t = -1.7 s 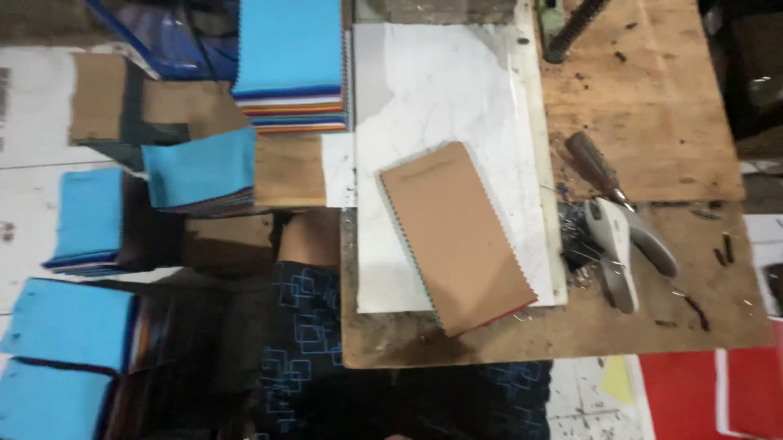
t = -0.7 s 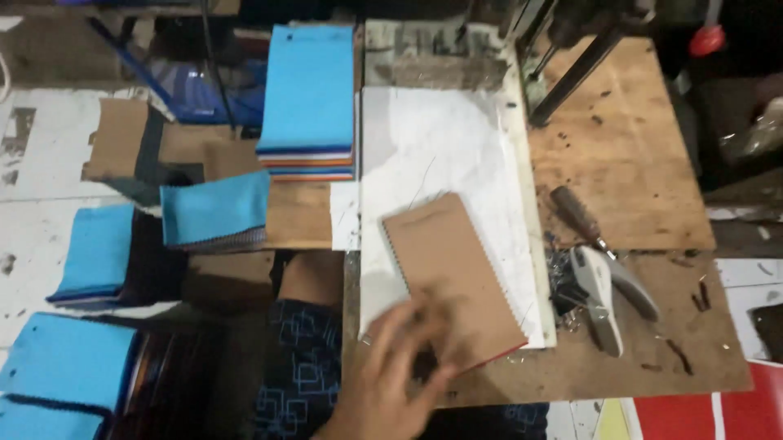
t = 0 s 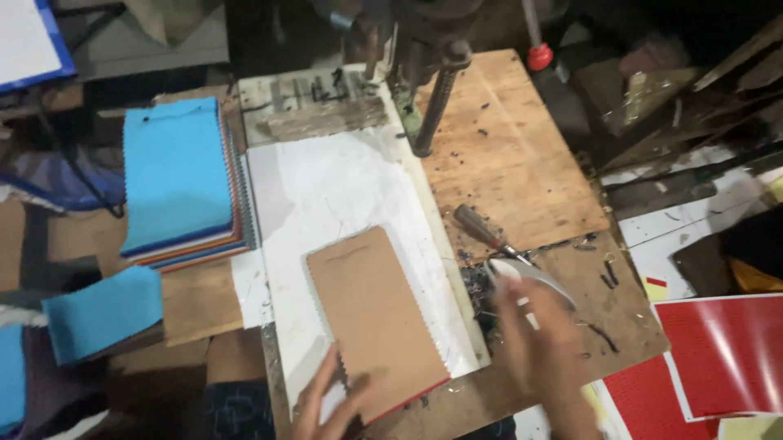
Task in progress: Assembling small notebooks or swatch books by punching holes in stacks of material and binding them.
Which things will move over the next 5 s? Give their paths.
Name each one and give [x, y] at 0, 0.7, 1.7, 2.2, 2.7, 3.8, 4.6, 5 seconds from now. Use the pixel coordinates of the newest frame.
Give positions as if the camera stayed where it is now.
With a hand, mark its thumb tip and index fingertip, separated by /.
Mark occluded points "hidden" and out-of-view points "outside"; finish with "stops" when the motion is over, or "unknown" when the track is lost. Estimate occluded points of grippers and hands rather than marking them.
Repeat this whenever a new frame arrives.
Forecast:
tan fabric swatch stack: [373, 320] [371, 315] [366, 291] [362, 287] [353, 288] [360, 289] [398, 306] [395, 295]
grey plier stapler: [529, 291] [533, 292] [367, 288] [362, 277] [360, 275] [353, 285] [351, 286] [344, 282]
left hand: [390, 430]/[373, 380] [366, 416]/[369, 392] [310, 274]/[311, 258] [312, 276]/[305, 261] [306, 273]/[300, 254] [306, 277]/[306, 260] [318, 282]/[323, 264] [317, 283]/[321, 266]
right hand: [496, 300]/[496, 280] [544, 286]/[547, 264] [359, 296]/[345, 263] [359, 285]/[344, 251] [354, 283]/[350, 255] [353, 296]/[347, 260] [344, 298]/[339, 264] [330, 294]/[339, 270]

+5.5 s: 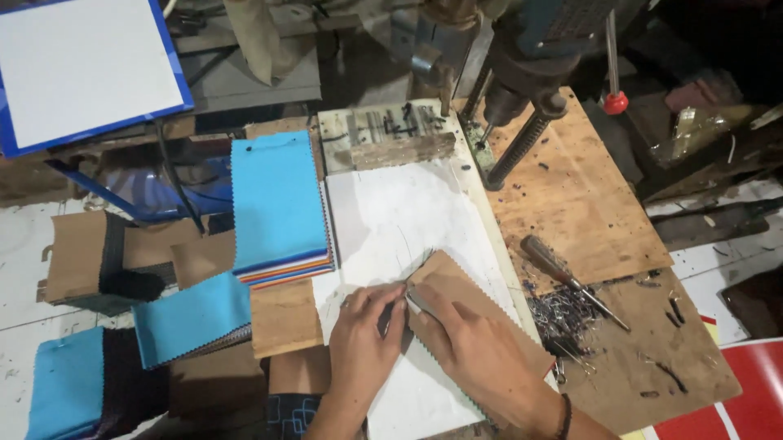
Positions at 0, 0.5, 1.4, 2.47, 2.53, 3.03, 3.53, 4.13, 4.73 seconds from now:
tan fabric swatch stack: [471, 324] [478, 332] [479, 338] [443, 328] [443, 328] [438, 333] [441, 305] stops
grey plier stapler: [431, 308] [440, 318] [638, 369] [631, 365] stops
left hand: [401, 305]/[403, 287] [403, 307]/[400, 301] [403, 307]/[402, 296] [432, 415]/[426, 372] [428, 435]/[429, 396] [424, 423]/[425, 407] outside outside/[261, 437] [230, 375]/[195, 349]
right hand: [424, 323]/[418, 287] [435, 329]/[429, 300] [634, 349]/[624, 322] [491, 412]/[481, 377] [488, 420]/[481, 390] [492, 404]/[489, 395] [490, 315]/[470, 308] [212, 328]/[227, 292] [252, 292]/[269, 286]

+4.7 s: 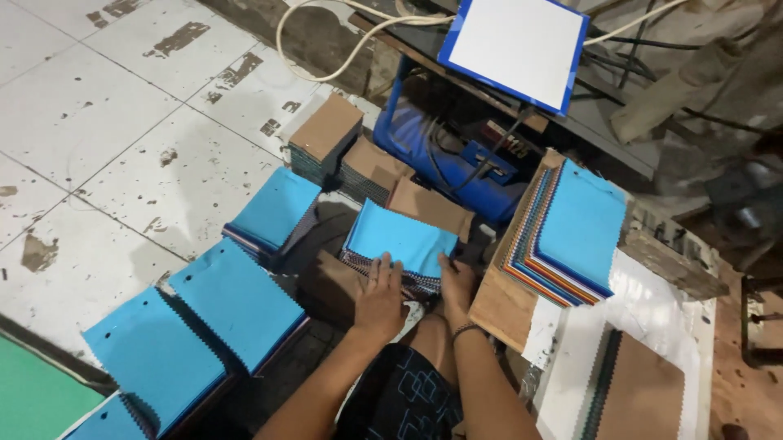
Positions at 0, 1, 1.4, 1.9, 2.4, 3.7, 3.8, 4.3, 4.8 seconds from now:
blue-topped fabric swatch stack: [401, 241] [436, 346] outside outside outside [681, 431] stops
left hand: [405, 305]/[398, 265] [425, 360]/[396, 279] outside outside outside outside outside outside outside
right hand: [442, 257]/[447, 261] [496, 348]/[466, 302] outside [730, 381]/[703, 363] [733, 402]/[745, 363] outside outside outside outside

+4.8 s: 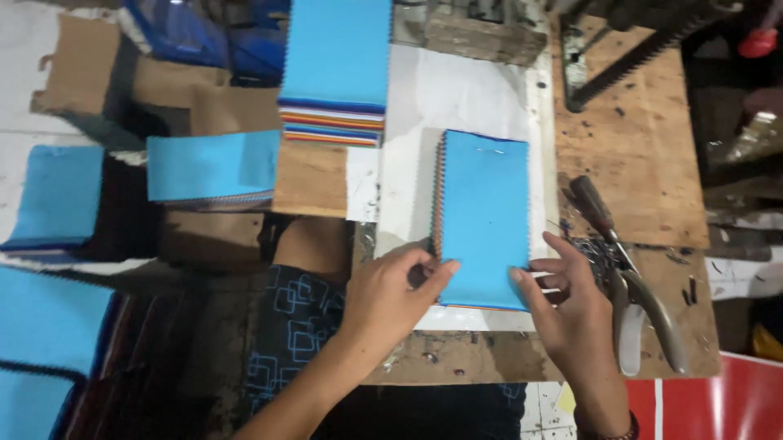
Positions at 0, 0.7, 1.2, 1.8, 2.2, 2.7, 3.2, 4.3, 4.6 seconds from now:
left hand: [455, 267]/[433, 273] [445, 297]/[440, 266] [458, 306]/[458, 287] [449, 286]/[464, 288] [467, 297]/[458, 284] [459, 281]/[457, 279] [456, 283]/[450, 278] [454, 292]/[465, 287] [461, 282]/[462, 282]
right hand: [518, 278]/[546, 236] [532, 301]/[536, 268] [527, 307]/[512, 300] [536, 295]/[523, 293] [532, 315]/[537, 285] [543, 296]/[542, 286] [536, 294]/[533, 287] [540, 284]/[540, 277] [544, 290]/[537, 286]

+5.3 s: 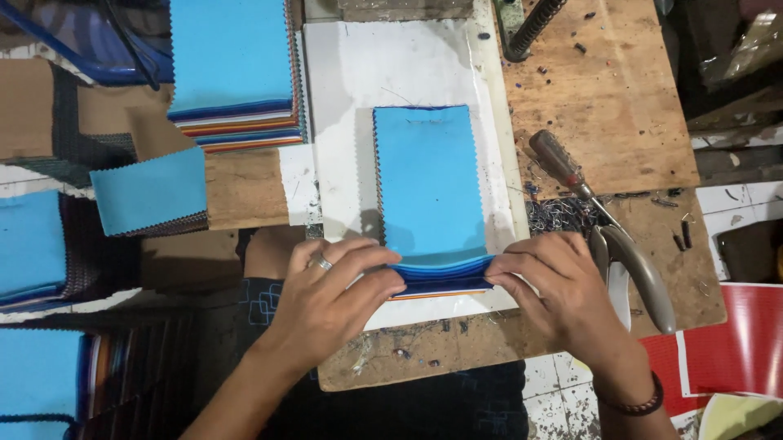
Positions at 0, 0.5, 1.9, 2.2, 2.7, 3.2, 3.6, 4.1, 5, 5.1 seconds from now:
left hand: [399, 283]/[397, 284] [385, 297]/[394, 295] [392, 313]/[392, 286] [389, 320]/[380, 312] [395, 298]/[390, 284] [394, 292]/[388, 288] [396, 290]/[389, 283] [390, 287]/[389, 282] [401, 307]/[384, 254] [394, 256]/[369, 204]
right hand: [496, 277]/[491, 271] [495, 289]/[484, 275] [485, 303]/[478, 279] [486, 301]/[481, 277] [498, 292]/[471, 292] [479, 289]/[458, 288] [460, 295]/[464, 281] [469, 286]/[469, 280] [504, 278]/[493, 244] [520, 228]/[510, 196]

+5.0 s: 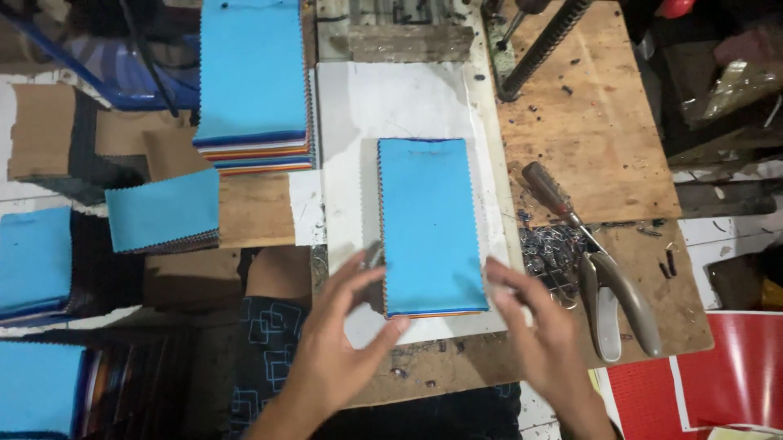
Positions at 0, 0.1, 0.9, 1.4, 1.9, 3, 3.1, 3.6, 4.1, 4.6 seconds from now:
left hand: [401, 319]/[386, 270] [396, 271]/[373, 223] [413, 209]/[373, 163] [398, 291]/[400, 243] [392, 344]/[399, 316] [393, 348]/[396, 319] [393, 347]/[397, 316] [394, 341]/[396, 314] [382, 339]/[379, 307] [377, 346]/[379, 321]
right hand: [497, 294]/[487, 263] [511, 247]/[503, 218] [493, 193]/[500, 152] [480, 267]/[464, 223] [455, 340]/[454, 306] [438, 323]/[434, 296] [437, 327]/[432, 300] [444, 278]/[443, 254] [418, 334]/[418, 304] [423, 321]/[423, 295]

